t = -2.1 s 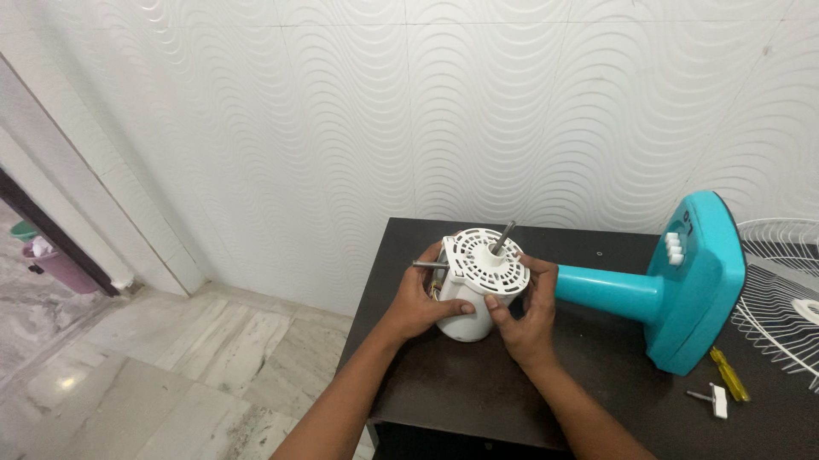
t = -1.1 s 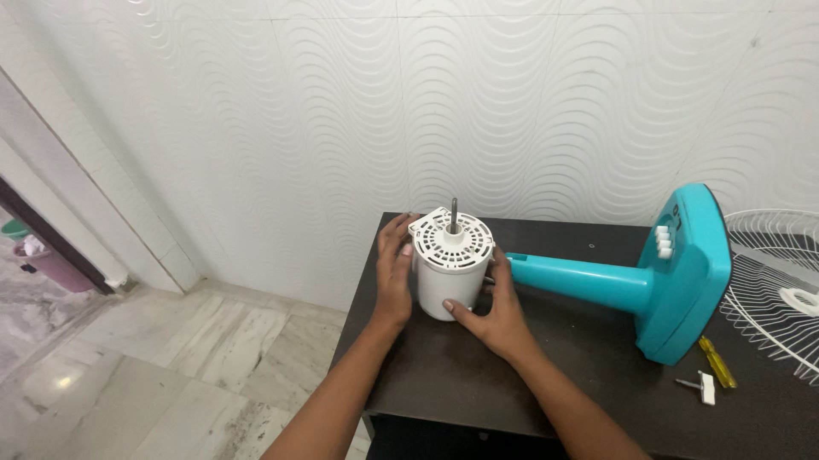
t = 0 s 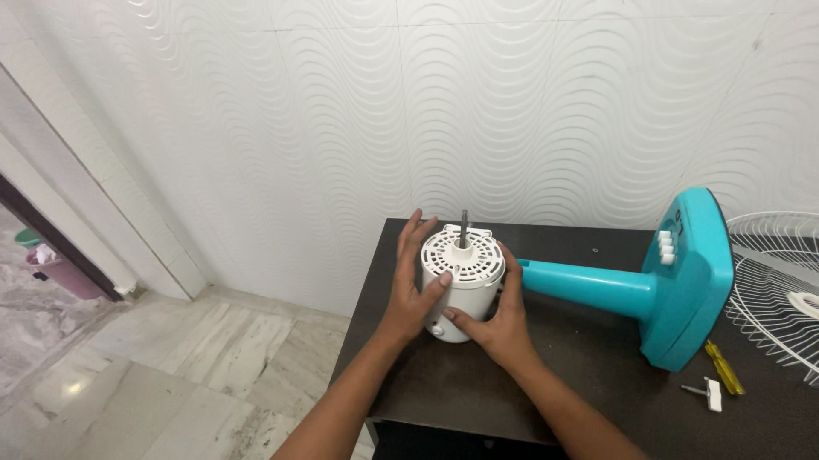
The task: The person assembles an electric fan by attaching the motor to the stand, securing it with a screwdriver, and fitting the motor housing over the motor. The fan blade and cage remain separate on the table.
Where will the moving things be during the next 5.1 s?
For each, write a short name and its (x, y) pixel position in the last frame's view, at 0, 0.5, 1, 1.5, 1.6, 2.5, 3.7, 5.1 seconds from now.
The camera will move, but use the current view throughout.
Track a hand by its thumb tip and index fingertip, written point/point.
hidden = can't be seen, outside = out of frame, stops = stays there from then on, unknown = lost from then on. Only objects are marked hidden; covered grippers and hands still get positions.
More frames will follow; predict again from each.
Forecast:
white fan motor with housing: (459, 282) (458, 284) (456, 282) (457, 281) (457, 281) (455, 280) (442, 281) (441, 276)
left hand: (451, 274)/(432, 218) (475, 290)/(458, 232) (471, 293)/(458, 230) (469, 293)/(458, 231) (469, 292)/(460, 231) (456, 271)/(450, 228) (431, 270)/(411, 218) (448, 284)/(418, 223)
right hand: (447, 312)/(498, 245) (479, 282)/(479, 225) (475, 285)/(470, 245) (476, 283)/(469, 249) (476, 283)/(470, 249) (463, 281)/(468, 246) (465, 297)/(492, 248) (463, 287)/(478, 241)

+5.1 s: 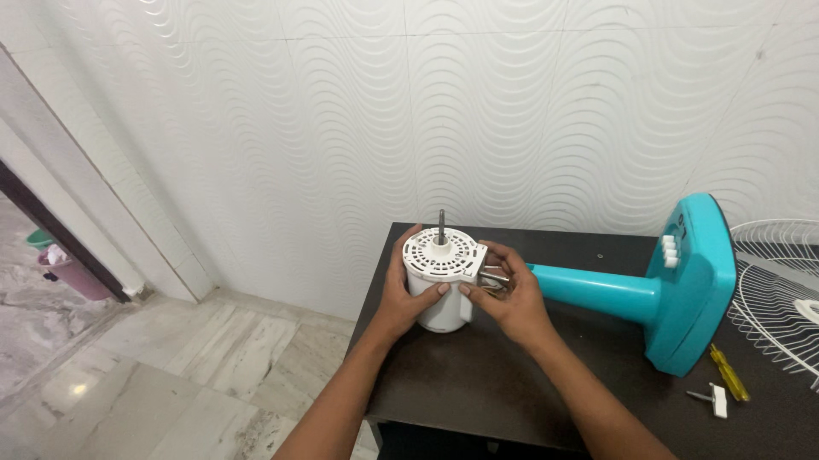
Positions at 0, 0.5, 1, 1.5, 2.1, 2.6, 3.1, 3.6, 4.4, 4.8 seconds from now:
white fan motor with housing: (443, 277) (441, 272) (447, 271) (436, 264) (442, 268) (441, 267) (435, 264) (402, 258) (424, 263) (416, 264)
left hand: (450, 286)/(420, 225) (453, 309)/(407, 228) (467, 302)/(418, 232) (457, 304)/(401, 235) (456, 307)/(407, 239) (455, 306)/(406, 238) (455, 305)/(398, 236) (433, 281)/(355, 234) (451, 296)/(381, 231) (447, 292)/(373, 234)
right hand: (464, 288)/(479, 243) (454, 320)/(488, 256) (459, 321)/(484, 264) (477, 306)/(478, 283) (486, 314)/(482, 283) (479, 298)/(478, 296) (480, 296)/(479, 298) (497, 286)/(486, 283) (471, 303)/(472, 297) (471, 307)/(471, 307)

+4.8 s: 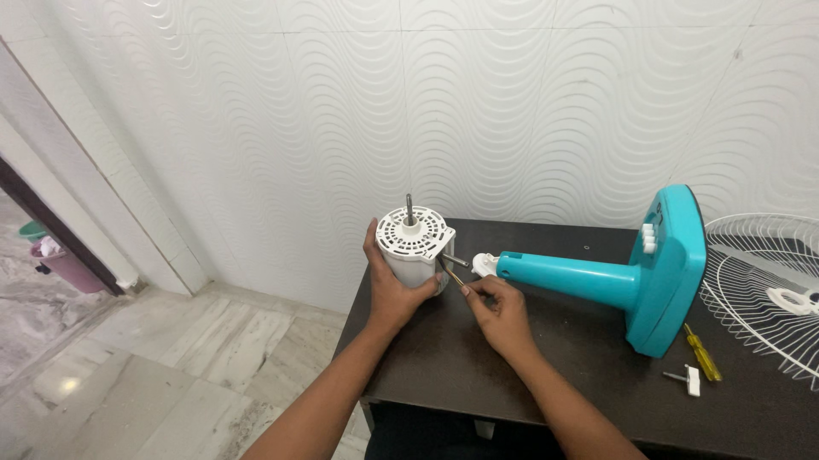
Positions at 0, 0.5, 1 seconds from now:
right hand: (465, 291)/(465, 292) (468, 286)/(470, 268) (456, 301)/(465, 266)

